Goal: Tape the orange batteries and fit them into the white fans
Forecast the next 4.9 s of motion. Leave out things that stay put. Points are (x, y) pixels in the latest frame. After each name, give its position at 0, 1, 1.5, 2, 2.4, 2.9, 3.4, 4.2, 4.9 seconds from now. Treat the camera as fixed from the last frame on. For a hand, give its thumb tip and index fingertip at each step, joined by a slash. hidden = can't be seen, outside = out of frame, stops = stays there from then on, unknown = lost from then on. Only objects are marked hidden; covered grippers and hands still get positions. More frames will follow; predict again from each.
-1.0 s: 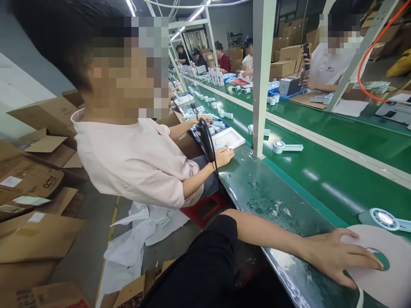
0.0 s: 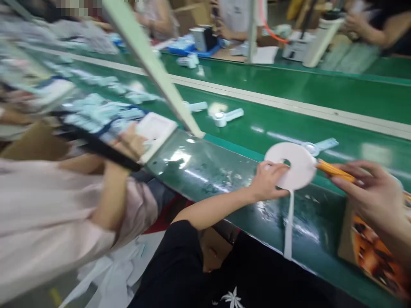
white tape roll: (289, 165) (277, 171) (282, 164) (301, 252) (257, 202) stops
orange battery: hidden (338, 183) (350, 175) hidden outside outside (386, 181) outside outside
white handheld fan: (318, 147) (318, 147) (318, 147) (318, 147) (318, 147) (325, 170) (335, 173) (369, 180) outside
left hand: (288, 193)/(288, 170) (278, 190)/(284, 175) (283, 189)/(287, 172) (296, 269)/(311, 248) (331, 179)/(327, 166) (329, 170)/(330, 172) (331, 169)/(331, 172) unknown

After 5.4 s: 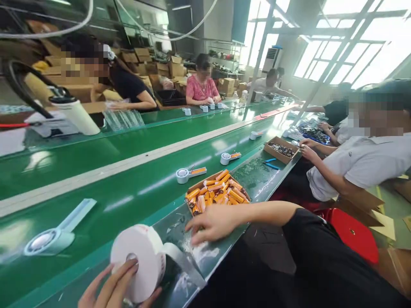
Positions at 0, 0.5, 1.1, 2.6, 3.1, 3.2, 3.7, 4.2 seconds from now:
white tape roll: (137, 261) (148, 259) (161, 257) (154, 268) stops
orange battery: hidden hidden (201, 200) (224, 193) (180, 189) (173, 189) (143, 186) (154, 184)
white handheld fan: (59, 233) (59, 233) (59, 233) (59, 233) (99, 210) (113, 213) (128, 199) (142, 193)
right hand: (189, 247)/(190, 238) (222, 255)/(216, 249) (212, 198)/(206, 190) (234, 187)/(238, 173) unknown

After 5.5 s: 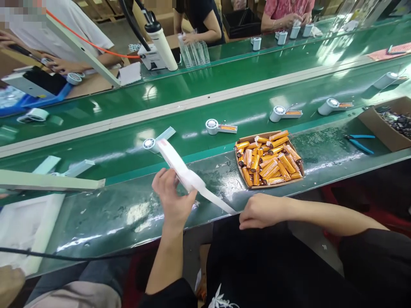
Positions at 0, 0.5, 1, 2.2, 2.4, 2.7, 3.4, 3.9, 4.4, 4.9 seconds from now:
white tape roll: (180, 167) (196, 177) hidden (235, 196) (212, 193) (209, 190) (209, 190) (209, 190) (210, 190) (194, 168)
orange battery: hidden hidden hidden (278, 144) (317, 132) (267, 157) (192, 127) (198, 133) (221, 129) (221, 129)
white handheld fan: (157, 140) (157, 140) (157, 140) (157, 140) (157, 140) (181, 131) (196, 135) (196, 135) (212, 128) (212, 128)
left hand: (197, 182)/(185, 170) (189, 193)/(194, 184) unknown
right hand: (237, 229)/(241, 224) (229, 219)/(230, 212) (240, 148)/(231, 143) (279, 147)/(284, 131) (315, 137)/(329, 123) (270, 169)/(283, 144) (198, 133)/(190, 125) (205, 136)/(197, 129) (234, 149)/(230, 147) (223, 228)/(229, 229)

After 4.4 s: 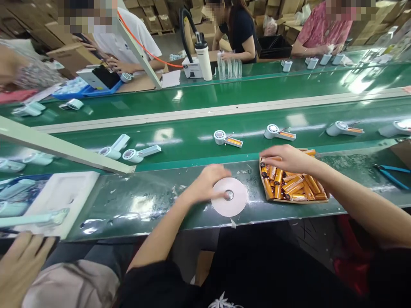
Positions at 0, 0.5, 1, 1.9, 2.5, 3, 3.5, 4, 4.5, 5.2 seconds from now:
white tape roll: (229, 196) (224, 172) (216, 178) (240, 181) (248, 183) (224, 186) stops
orange battery: hidden hidden hidden (278, 179) (295, 163) (299, 159) (298, 149) (241, 135) (236, 139) (242, 142)
white handheld fan: (140, 154) (140, 154) (140, 154) (140, 154) (140, 154) (140, 154) (196, 141) (231, 143) (232, 142) (238, 142)
left hand: (226, 189)/(230, 173) (224, 192)/(224, 180) (222, 196)/(217, 185) (230, 197)/(244, 186) (247, 198)/(256, 186) (206, 184)/(201, 173) (193, 145)/(198, 145) (227, 144)/(227, 144) (231, 136)/(232, 136) (235, 133)/(237, 133)
right hand: (261, 161)/(255, 158) (249, 236)/(251, 239) (261, 231)/(264, 234) (268, 172)/(259, 170) (286, 163)/(287, 147) (306, 162)/(324, 145) (294, 153)/(304, 141) (239, 136)/(236, 130) (237, 143)/(234, 136) (240, 148)/(238, 140)

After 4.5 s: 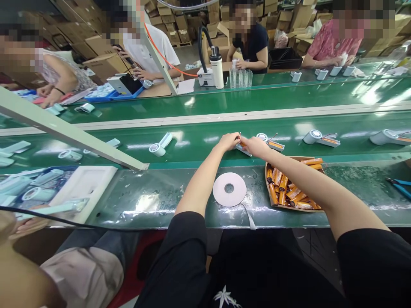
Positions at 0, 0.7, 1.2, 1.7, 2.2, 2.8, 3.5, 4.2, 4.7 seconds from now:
white tape roll: (229, 189) (229, 189) (221, 192) (232, 194) (246, 197) (255, 199) (258, 198) (229, 203) (229, 203)
orange battery: (243, 144) (249, 147) (268, 143) (268, 143) (268, 143) (268, 143) (268, 143) hidden hidden
orange battery: hidden hidden hidden hidden (284, 170) (281, 195) (297, 192) (258, 226) (268, 220)
white handheld fan: (239, 146) (245, 147) (260, 144) (260, 144) (260, 144) (260, 144) (260, 144) hidden hidden
left hand: (238, 141)/(239, 141) (243, 138)/(244, 138) (223, 211)/(224, 197) unknown
right hand: (243, 148)/(241, 141) (247, 152)/(244, 145) (307, 199)/(299, 192) (270, 232)/(272, 231) (288, 174)/(289, 166) (290, 212)/(292, 207) (307, 193)/(309, 183) (255, 233)/(252, 214) (253, 238)/(245, 232)

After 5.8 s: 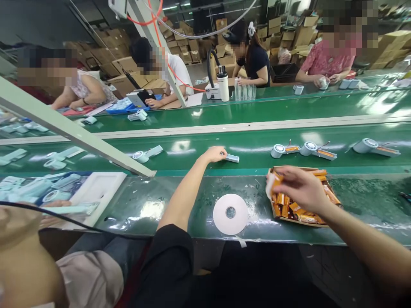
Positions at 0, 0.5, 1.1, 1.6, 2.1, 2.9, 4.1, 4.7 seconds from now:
white tape roll: (230, 214) (230, 214) (230, 214) (226, 203) (230, 202) (249, 209) (262, 213) (266, 215)
orange battery: (274, 182) (235, 155) (244, 156) stops
orange battery: hidden hidden hidden hidden hidden (304, 210) (292, 207) (305, 201)
white handheld fan: (227, 157) (230, 157) (236, 155) stops
left hand: (225, 158)/(226, 158) (232, 151)/(229, 152) (233, 188)/(233, 175) (229, 224)/(229, 208) (236, 223)/(235, 209) (244, 228)/(251, 215) (254, 229)/(268, 218) (272, 235)/(274, 217)
right hand: (269, 187)/(268, 173) (235, 158)/(230, 153) (256, 167)/(251, 165) (250, 254)/(251, 241) (276, 197)/(264, 193) (307, 195)/(296, 187) (295, 186)/(290, 185) (319, 178)/(311, 177)

